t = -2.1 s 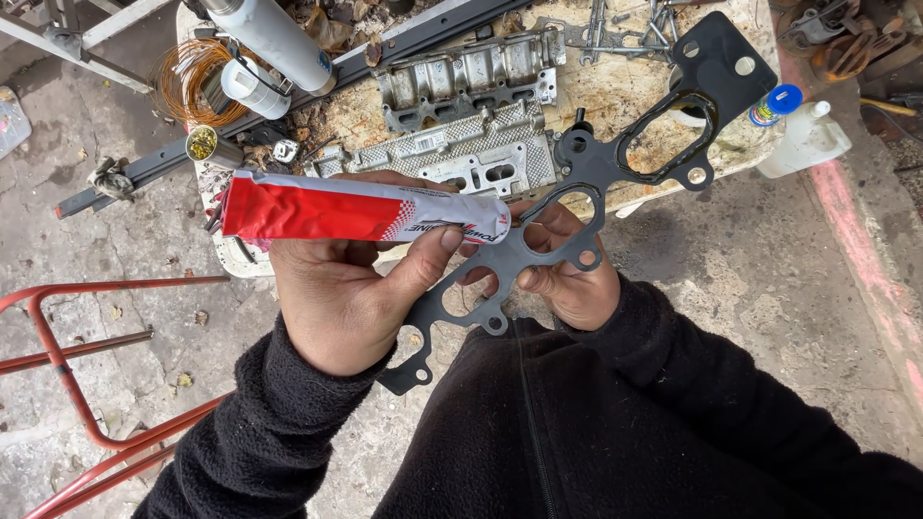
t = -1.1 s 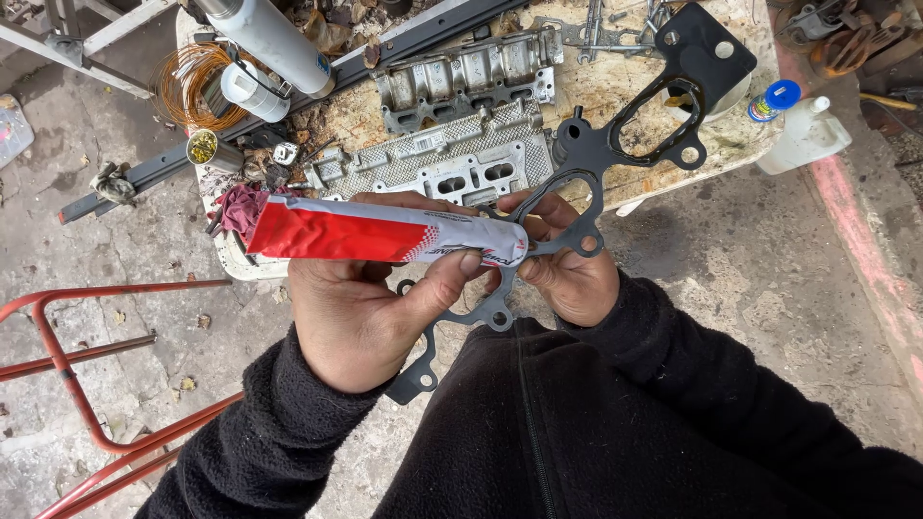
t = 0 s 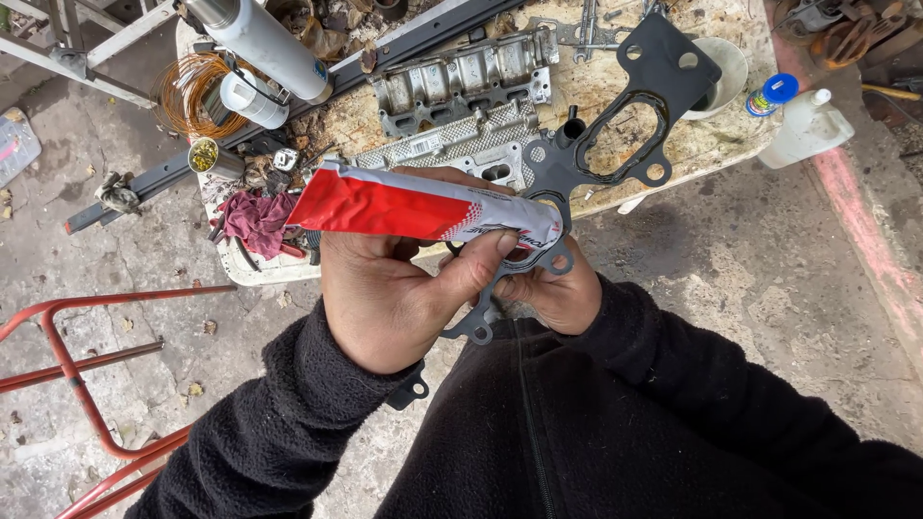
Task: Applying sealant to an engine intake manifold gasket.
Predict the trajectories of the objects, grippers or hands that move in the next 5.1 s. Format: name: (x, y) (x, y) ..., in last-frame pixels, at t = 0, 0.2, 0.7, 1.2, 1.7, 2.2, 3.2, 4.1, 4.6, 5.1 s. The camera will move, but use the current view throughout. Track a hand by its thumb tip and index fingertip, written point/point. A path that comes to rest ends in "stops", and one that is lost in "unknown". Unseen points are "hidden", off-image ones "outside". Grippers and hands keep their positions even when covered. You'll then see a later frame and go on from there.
red and white sealant tube: (425, 208) (425, 205) (365, 197) (346, 254) (357, 244) (358, 240) (355, 242) (337, 253) (330, 260) (330, 266)
dark four-port manifold gasket: (555, 185) (555, 187) (557, 189) (572, 201) (586, 193) (588, 192) (591, 191) (602, 187) (608, 185) (614, 180)
left hand: (499, 243)/(494, 210) (502, 237)/(492, 202) (466, 223)/(434, 182) (422, 276)/(393, 227) (431, 270)/(401, 223) (436, 265)/(413, 224) (431, 268)/(405, 222) (410, 271)/(397, 240) (403, 278)/(375, 234) (402, 286)/(372, 243)
right hand: (498, 285)/(480, 229) (498, 292)/(477, 241) (499, 290)/(473, 234) (538, 262)/(518, 204) (543, 255)/(523, 199) (545, 256)/(525, 199) (548, 256)/(525, 200) (561, 244)/(542, 191) (571, 236)/(552, 183) (578, 229)/(564, 174)

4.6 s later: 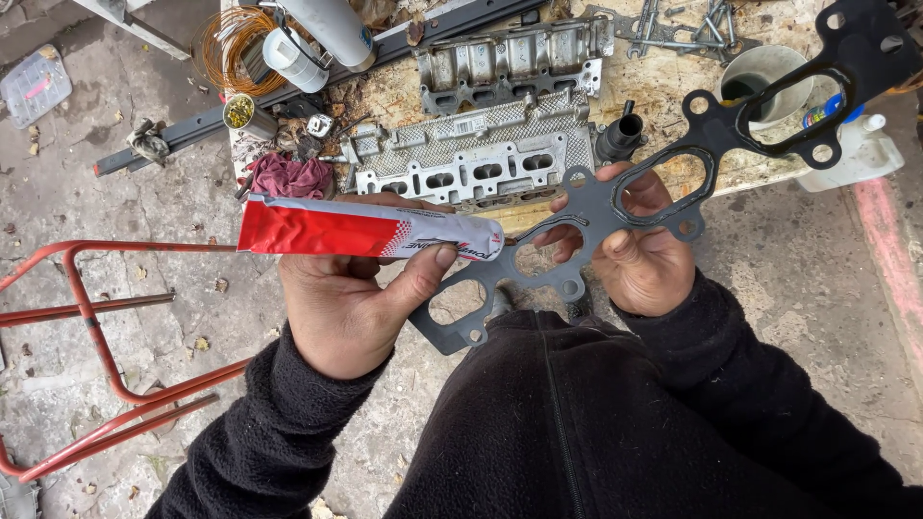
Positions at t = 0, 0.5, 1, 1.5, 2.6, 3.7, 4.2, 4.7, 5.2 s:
red and white sealant tube: (372, 231) (371, 237) (377, 247) (392, 257) (442, 241) (358, 234) (368, 262) (375, 259) (383, 268)
dark four-port manifold gasket: (665, 183) (672, 179) (675, 176) (674, 175) (648, 188) (668, 188) (683, 182) stops
left hand: (444, 257)/(420, 208) (442, 265)/(415, 218) (448, 275)/(424, 226) (461, 286)/(447, 249) (513, 274)/(497, 243) (443, 255)/(418, 212) (437, 289)/(410, 240) (443, 286)/(420, 240) (446, 294)/(427, 251)
right hand: (618, 233)/(603, 175) (626, 226)/(616, 167) (629, 222)/(619, 165) (624, 225)/(615, 160) (605, 242)/(588, 180) (621, 235)/(609, 175) (655, 222)/(647, 164) stops

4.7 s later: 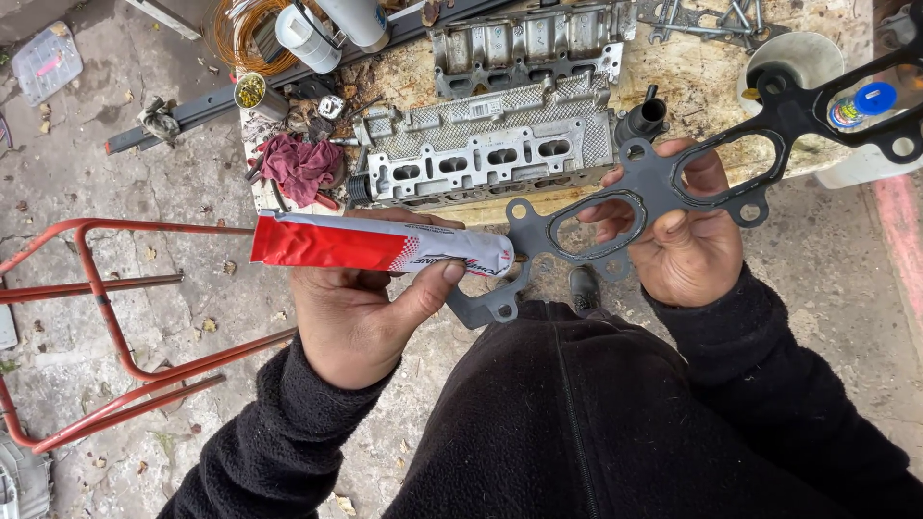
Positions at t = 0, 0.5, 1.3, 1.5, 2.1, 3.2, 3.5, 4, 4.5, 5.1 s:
red and white sealant tube: (384, 245) (391, 255) (391, 244) (395, 252) (393, 255) (363, 260) (353, 253) (345, 234) (365, 220) (381, 205)
dark four-port manifold gasket: (707, 176) (706, 174) (709, 174) (710, 171) (720, 173) (730, 165) (733, 164) (735, 166) (731, 170) (723, 170)
left hand: (451, 274)/(429, 226) (454, 282)/(436, 238) (459, 275)/(437, 227) (460, 279)/(439, 233) (459, 284)/(440, 239) (431, 283)/(409, 241) (420, 275)/(396, 234) (416, 258)/(392, 218) (435, 244)/(410, 205) (450, 235)/(431, 195)
right hand: (673, 216)/(667, 154) (674, 217)/(668, 154) (675, 216)/(669, 155) (679, 212)/(673, 153) (695, 208)/(693, 150) (719, 195)/(719, 139) (724, 194)/(721, 139) (725, 201)/(724, 137) (720, 207)/(718, 146) (714, 206)/(710, 143)

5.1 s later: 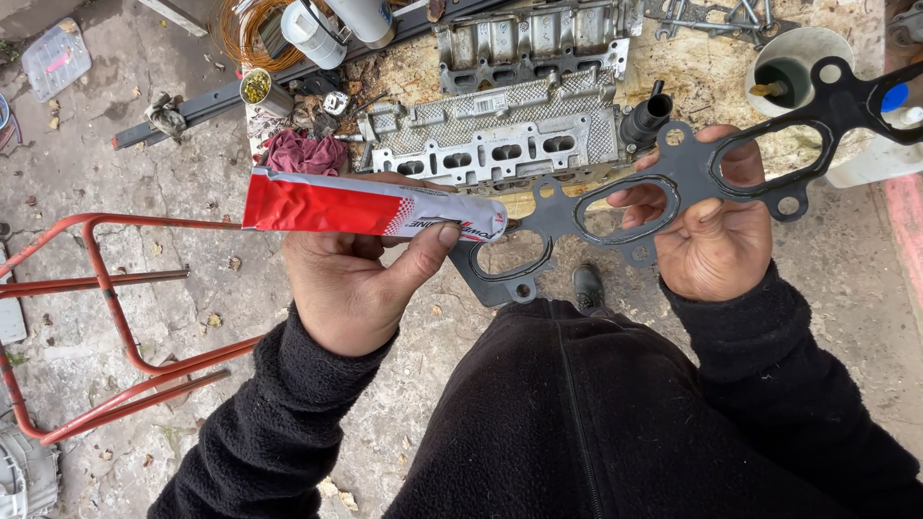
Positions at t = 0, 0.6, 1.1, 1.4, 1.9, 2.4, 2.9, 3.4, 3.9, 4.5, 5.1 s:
red and white sealant tube: (376, 208) (392, 210) (384, 214) (323, 193) (282, 291) (282, 317) (225, 322) (210, 317) (208, 305) (216, 295) (220, 293)
dark four-port manifold gasket: (721, 170) (714, 171) (717, 167) (721, 158) (741, 111) (741, 68) (459, 108) (443, 177) (467, 176) (472, 177) (477, 176)
left hand: (446, 237)/(426, 197) (463, 242)/(450, 198) (457, 241)/(444, 198) (371, 207)/(360, 177) (287, 299)/(291, 275) (294, 324)/(296, 310) (226, 323)/(236, 304) (210, 318)/(223, 304) (208, 307)/(223, 294) (218, 297)/(230, 284) (222, 294)/(234, 283)
right hand: (712, 207)/(708, 143) (702, 209)/(699, 146) (704, 204)/(703, 143) (734, 185)/(737, 135) (744, 134)/(768, 78) (646, 137)/(659, 76) (484, 134)/(480, 90) (480, 188)/(473, 157) (503, 187)/(496, 158) (504, 189)/(503, 168) (508, 190)/(505, 167)

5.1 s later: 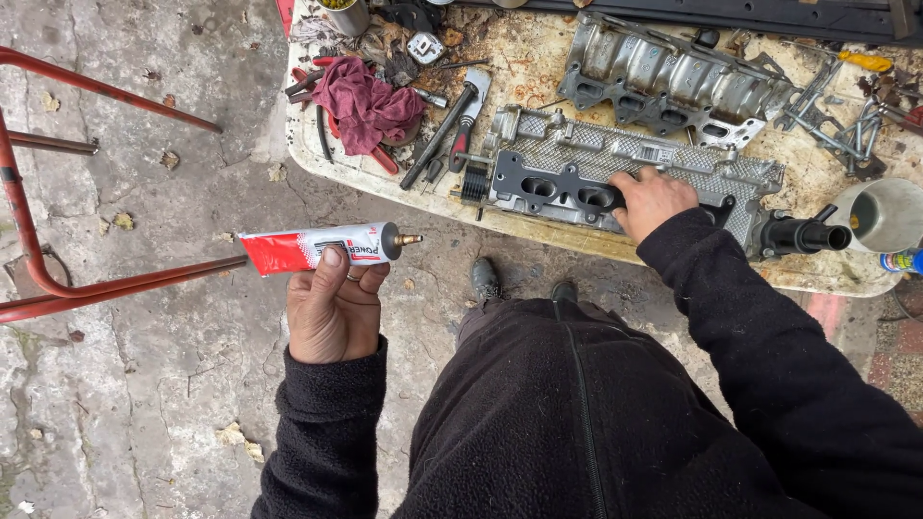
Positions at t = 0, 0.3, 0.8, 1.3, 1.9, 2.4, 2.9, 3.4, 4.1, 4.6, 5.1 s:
red and white sealant tube: (323, 248) (326, 248) (329, 247) (334, 247) (347, 242) (386, 228) (442, 220) (467, 234) (475, 238) (484, 237) (565, 225)
left hand: (330, 252)/(341, 238) (332, 253)/(342, 234) (336, 252)/(348, 236) (341, 252)/(349, 234) (352, 248)/(363, 231) (394, 234)/(402, 221) (449, 227)/(453, 214) (476, 242)/(477, 228) (483, 245)/(486, 231) (491, 243)/(491, 229) (581, 237)/(577, 227)
right hand: (615, 215)/(617, 187) (616, 215)/(618, 190) (613, 219)/(617, 187) (615, 216)/(620, 183) (614, 216)/(627, 177) (604, 278)/(627, 243) (650, 279)/(680, 249) (645, 277)/(673, 239) (643, 279)/(670, 239) (642, 280)/(671, 239) (646, 286)/(676, 247)

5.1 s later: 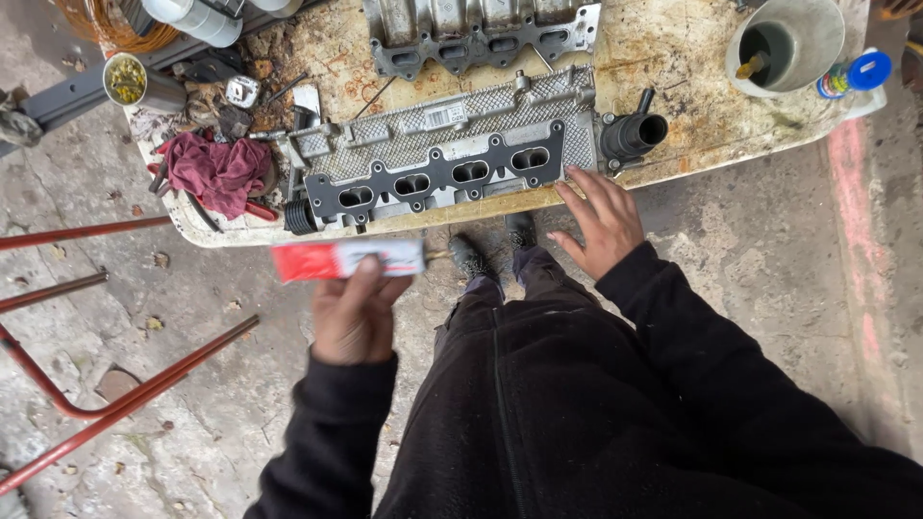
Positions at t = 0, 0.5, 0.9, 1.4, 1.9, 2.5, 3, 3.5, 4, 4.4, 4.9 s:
red and white sealant tube: (349, 259) (475, 139) (483, 140) (482, 138) (474, 128) (453, 135) (440, 145) (444, 157) (447, 164) (453, 167) (471, 159)
left hand: (370, 264)/(371, 251) (500, 143)/(495, 139) (512, 144)/(501, 143) (512, 143)/(497, 140) (506, 132)/(494, 131) (485, 138)/(472, 137) (471, 145)/(461, 145) (475, 158)/(467, 157) (478, 166)/(466, 163) (485, 171)/(471, 166) (500, 164)/(485, 157)
right hand: (553, 235)/(563, 184) (609, 295)/(622, 261) (604, 301)/(616, 268) stops

